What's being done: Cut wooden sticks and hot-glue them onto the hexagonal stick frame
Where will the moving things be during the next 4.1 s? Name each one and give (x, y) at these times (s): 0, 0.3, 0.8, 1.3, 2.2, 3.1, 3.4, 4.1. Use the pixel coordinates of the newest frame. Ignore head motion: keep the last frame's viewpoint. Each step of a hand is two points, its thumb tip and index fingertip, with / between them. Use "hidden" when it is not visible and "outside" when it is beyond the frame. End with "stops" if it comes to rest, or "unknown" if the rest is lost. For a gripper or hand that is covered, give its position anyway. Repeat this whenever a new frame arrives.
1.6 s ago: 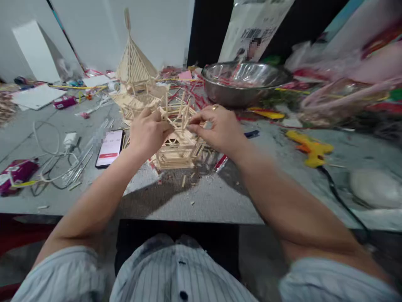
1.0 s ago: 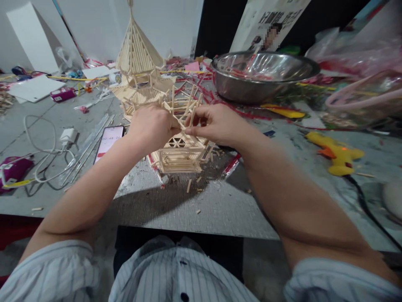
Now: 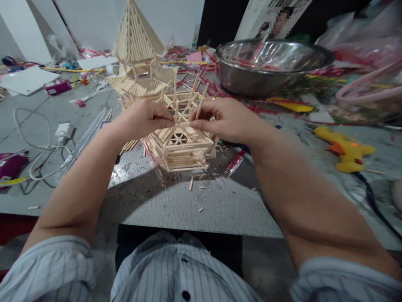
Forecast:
right hand: (189, 127)/(188, 127) (188, 128)/(189, 127) (194, 127)/(198, 123) (189, 128)/(196, 125) (186, 127)/(194, 124) (192, 125)/(197, 121) (194, 125)/(198, 120) (188, 129)/(195, 124)

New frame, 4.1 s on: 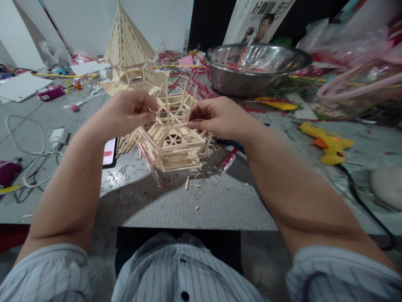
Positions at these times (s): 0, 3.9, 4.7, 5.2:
yellow hot glue gun: (328, 144) (221, 119) (220, 118) (254, 103)
right hand: (181, 131)/(187, 125) (202, 142)/(196, 129) (200, 141)/(197, 128) (225, 137)/(230, 121)

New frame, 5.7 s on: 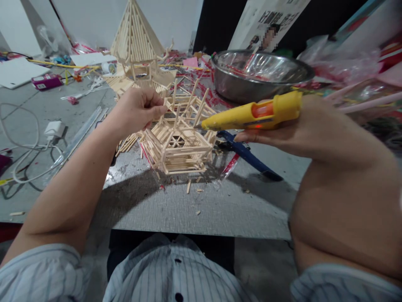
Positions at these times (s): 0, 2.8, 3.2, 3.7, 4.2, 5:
short wooden stick: (170, 111) (192, 127) (195, 128) (187, 127) stops
left hand: (164, 112)/(161, 116) (184, 126)/(183, 129) (188, 129)/(186, 131) (168, 126)/(163, 125) (166, 135)/(167, 124) (177, 128)/(171, 128)

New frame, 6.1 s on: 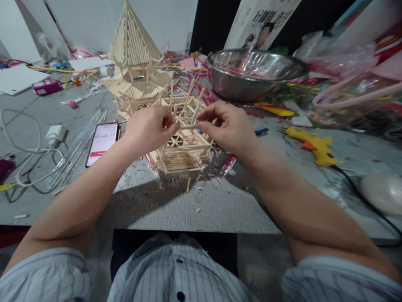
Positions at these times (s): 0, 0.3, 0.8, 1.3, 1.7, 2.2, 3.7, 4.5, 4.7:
left hand: (174, 126)/(169, 129) (174, 126)/(169, 129) (174, 127)/(169, 129) (172, 122)/(168, 124) (171, 129)/(169, 126) (171, 127)/(169, 124) (161, 139)/(150, 139) (160, 138)/(152, 142) (154, 133)/(155, 131)
right hand: (197, 125)/(196, 124) (189, 125)/(193, 124) (187, 125)/(192, 125) (188, 126)/(192, 124) (195, 124)/(194, 122) (191, 129)/(192, 125) (217, 121)/(201, 114) (225, 136)/(218, 137) (228, 152)/(226, 154)

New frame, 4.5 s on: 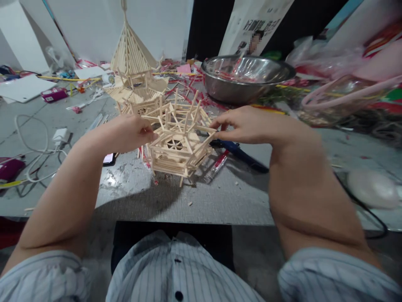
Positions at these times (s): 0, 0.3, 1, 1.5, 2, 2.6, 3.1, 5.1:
hexagonal wooden stick frame: (178, 143) (176, 143) (173, 143) (173, 143) (168, 146) (159, 145) (159, 144) (157, 139)
blue-handled cutter: (236, 151) (236, 151) (236, 151) (234, 144) (242, 143) (247, 141) (244, 145) (244, 145)
left hand: (154, 138)/(148, 142) (149, 133)/(150, 132) unknown
right hand: (212, 136)/(208, 136) (214, 149)/(214, 151) (228, 114)/(223, 113) (218, 130)/(217, 127) (225, 131)/(224, 126) (236, 125)/(241, 115) (216, 118)/(213, 118) (196, 126)/(198, 128)

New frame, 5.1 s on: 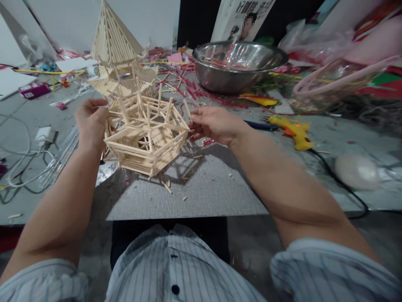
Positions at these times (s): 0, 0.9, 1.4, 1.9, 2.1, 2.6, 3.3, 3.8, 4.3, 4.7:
hexagonal wooden stick frame: (146, 135) (186, 122) (186, 122) (177, 134) stops
short wooden stick: (187, 110) (209, 98) (220, 92) (232, 67) (203, 96) (180, 119) (179, 123) (178, 123) (179, 122) (184, 123)
left hand: (108, 116)/(107, 105) (149, 102)/(151, 99) (151, 104)/(153, 98) (138, 105)/(143, 103) (144, 111)/(151, 110) (153, 122)/(158, 123) (162, 124)/(167, 117) (166, 122)/(170, 121) (169, 119)/(167, 126) (170, 118)/(169, 121)

